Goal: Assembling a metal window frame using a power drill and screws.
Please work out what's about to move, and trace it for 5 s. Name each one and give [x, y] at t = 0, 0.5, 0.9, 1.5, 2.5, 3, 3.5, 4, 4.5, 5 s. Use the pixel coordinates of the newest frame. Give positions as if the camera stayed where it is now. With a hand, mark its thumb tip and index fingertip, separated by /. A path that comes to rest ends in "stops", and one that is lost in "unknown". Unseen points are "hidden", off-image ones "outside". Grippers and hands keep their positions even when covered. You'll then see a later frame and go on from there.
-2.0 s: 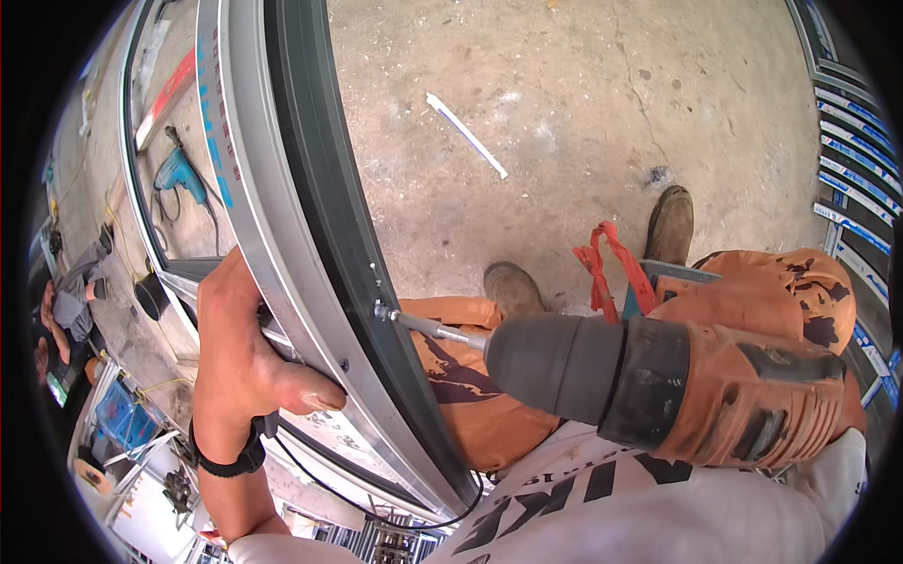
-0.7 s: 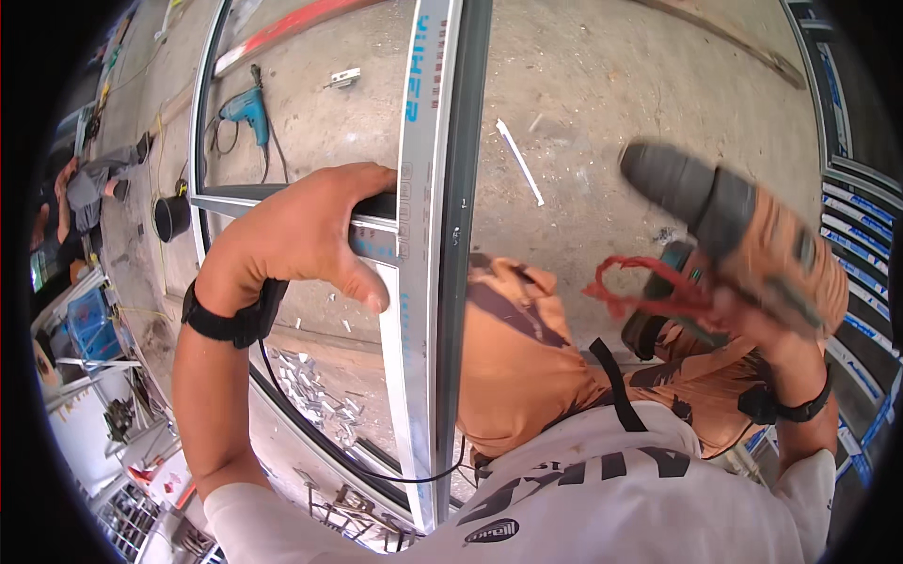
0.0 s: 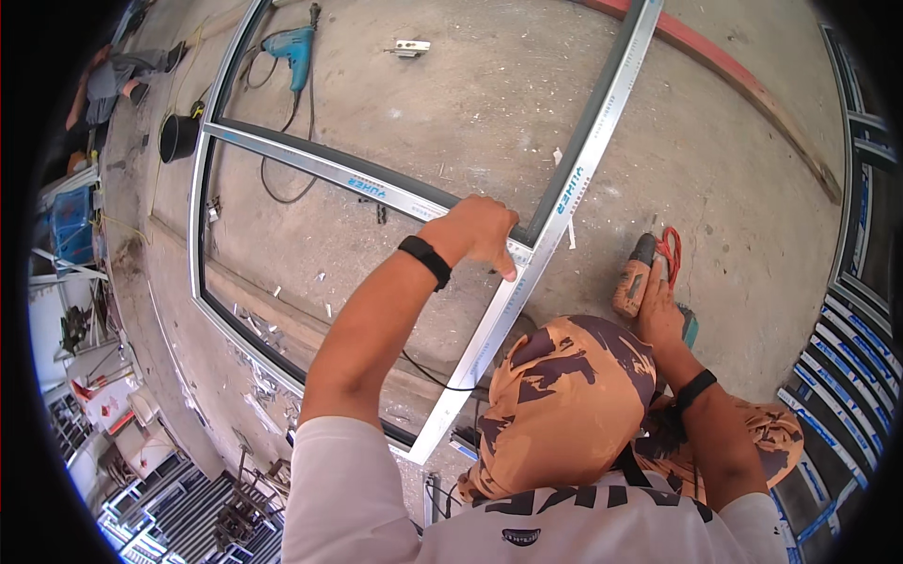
aluminum window frame with crossbar: [364, 183] [369, 184] [392, 191] [402, 196] [397, 193] [369, 185] [332, 208] [305, 221] [334, 231] [346, 212]
orange cordless drill: [642, 282] [657, 262] [658, 254] [561, 208] [693, 240] [687, 290] [748, 347] [655, 438] [653, 434] [643, 461]
left hand: [504, 276]/[502, 232] [519, 263]/[509, 222] [531, 327]/[502, 283] [531, 323]/[507, 279] [523, 320]/[498, 278] [528, 317]/[497, 287] [460, 387]/[434, 342] [389, 442]/[379, 360] [443, 411]/[286, 263] [432, 371]/[363, 234]
right hand: [642, 306]/[656, 263] [644, 287]/[688, 244] [644, 288]/[669, 247] [593, 258]/[570, 195] [650, 266]/[660, 246] [661, 313]/[666, 286] [699, 380]/[725, 323] [651, 437]/[658, 391] [644, 432]/[650, 374] [642, 442]/[648, 398]

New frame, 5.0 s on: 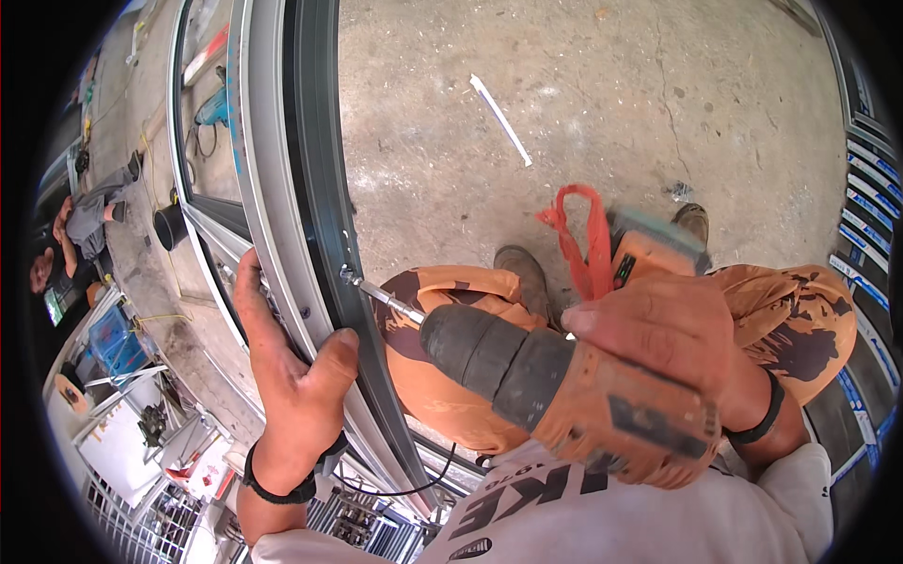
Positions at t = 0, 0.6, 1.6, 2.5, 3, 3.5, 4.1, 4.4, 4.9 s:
aluminum window frame with crossbar: [233, 247] [232, 250] [219, 241] [216, 239] [234, 227] [315, 180] [334, 184] [328, 191] [323, 202]
orange cordless drill: [600, 395] [599, 392] [598, 430] [558, 461] [598, 407] [618, 170] [613, 187] [605, 185] [595, 186]
short aluminum trim strip: hidden hidden hidden hidden hidden hidden [492, 209] [487, 217] [461, 228]
left hand: [342, 340]/[268, 251] [338, 330]/[258, 247] [329, 315]/[253, 236] [325, 326]/[250, 243] [348, 305]/[274, 220] [470, 221]/[409, 167] [495, 214]/[478, 211] [488, 219]/[488, 220] [455, 227]/[460, 228]
right hand: [602, 368]/[580, 313] [608, 371]/[571, 306] [597, 395]/[559, 342] [569, 409]/[528, 360] [606, 391]/[575, 317] [649, 186]/[627, 119] [631, 199]/[615, 149] [625, 199]/[611, 150] [611, 209]/[593, 157]

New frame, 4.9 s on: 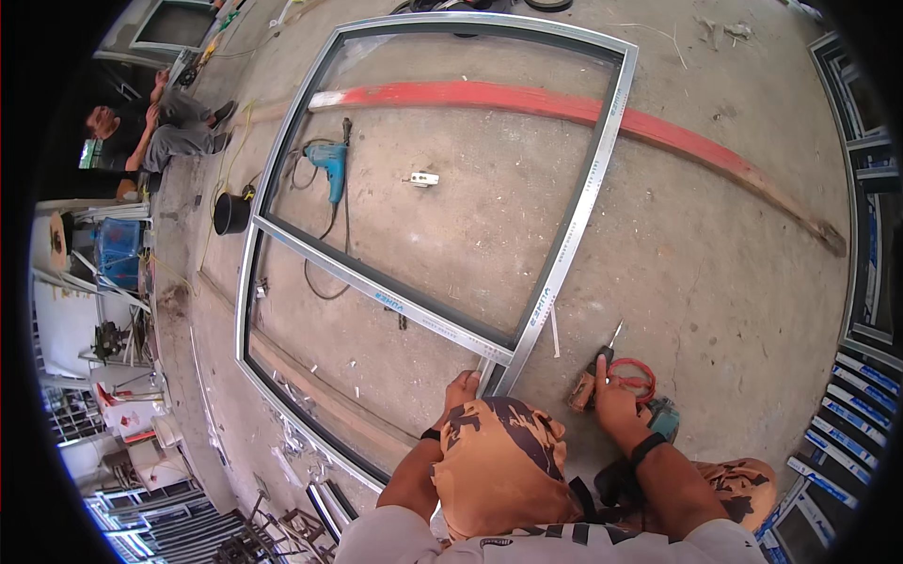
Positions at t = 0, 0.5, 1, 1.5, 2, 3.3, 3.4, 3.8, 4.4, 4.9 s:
aluminum window frame with crossbar: [378, 293] [390, 273] stops
orange cordless drill: [600, 384] [614, 370] [623, 381] stops
short aluminum trim strip: [483, 376] [476, 414] [482, 416] [390, 424] [292, 511] [314, 356] [320, 362] [319, 330] stops
left hand: [478, 374]/[480, 374] [457, 354]/[438, 346] [488, 408]/[485, 403] [416, 387]/[402, 379] [350, 511]/[336, 478] [292, 398]/[291, 395] [296, 405]/[296, 403] [294, 346]/[290, 336] [279, 303]/[268, 291] [284, 312]/[272, 299]
right hand: [604, 403]/[607, 360] [630, 401]/[639, 354] [617, 466]/[619, 435] [633, 486]/[633, 451] [283, 490]/[242, 432] [290, 334]/[310, 317] [294, 342]/[312, 326] [323, 317]/[342, 305] [382, 356]/[401, 342] [397, 348]/[414, 335]

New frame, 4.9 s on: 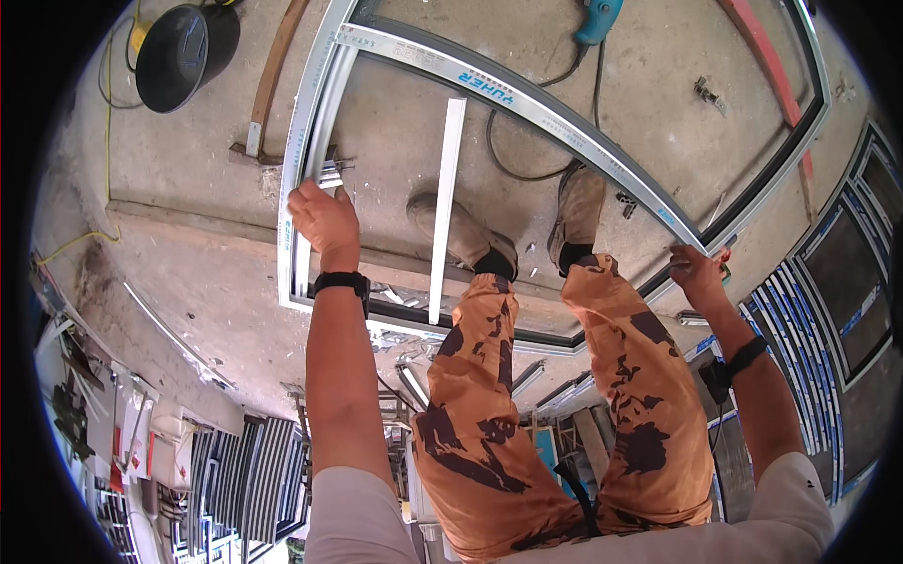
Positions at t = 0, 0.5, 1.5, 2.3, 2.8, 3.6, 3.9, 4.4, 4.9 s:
aluminum window frame with crossbar: [543, 110] [543, 110] [543, 110] [543, 110] [575, 174] [602, 280] [602, 303] [634, 398] [703, 408]
short aluminum trim strip: [313, 169] [323, 171] [429, 200] [443, 173] stops
left hand: [348, 195]/[317, 184] [348, 191]/[310, 176] [449, 245]/[420, 230] [515, 156]/[477, 148] [539, 131]/[525, 129] [471, 202]/[458, 202] [458, 209]/[446, 204] [523, 277]/[511, 266] [657, 266]/[640, 254]
right hand: [674, 271]/[673, 251] [675, 283]/[674, 266] [665, 316]/[663, 303] [646, 327]/[643, 315] [661, 341]/[671, 325] [672, 354]/[661, 340] [658, 389]/[657, 370] [653, 479]/[663, 462] [712, 510]/[706, 484]

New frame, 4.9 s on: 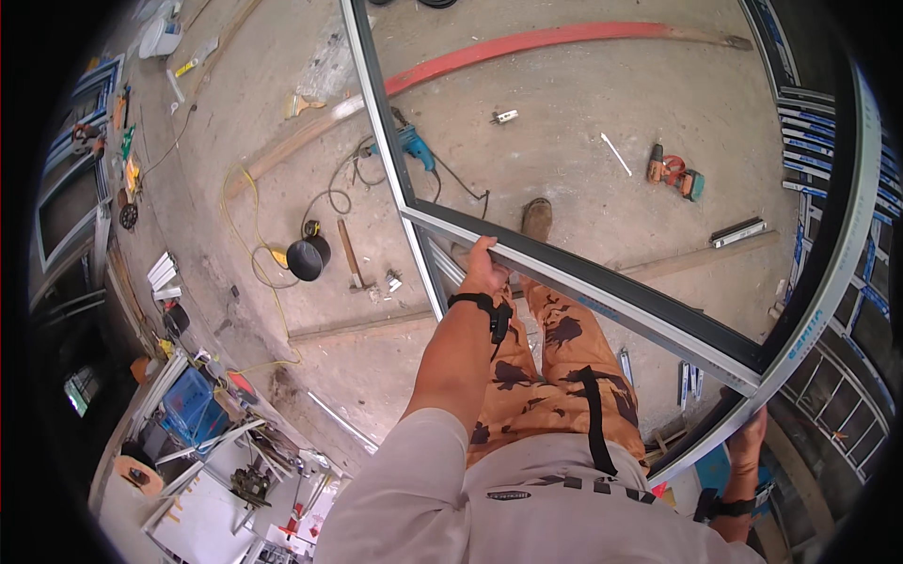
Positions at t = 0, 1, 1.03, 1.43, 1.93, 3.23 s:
aluminum window frame with crossbar: [578, 289] [587, 285] [578, 288] [507, 304] [365, 293] hidden
left hand: [492, 235]/[497, 235] [515, 236]/[522, 232] [510, 240]/[518, 235] [509, 241]/[519, 201] [415, 93]/[524, 79] unknown
right hand: [755, 405]/[751, 379] [734, 423]/[770, 362] [720, 418]/[758, 362] [589, 467]/[666, 430] [493, 514]/[550, 514] unknown

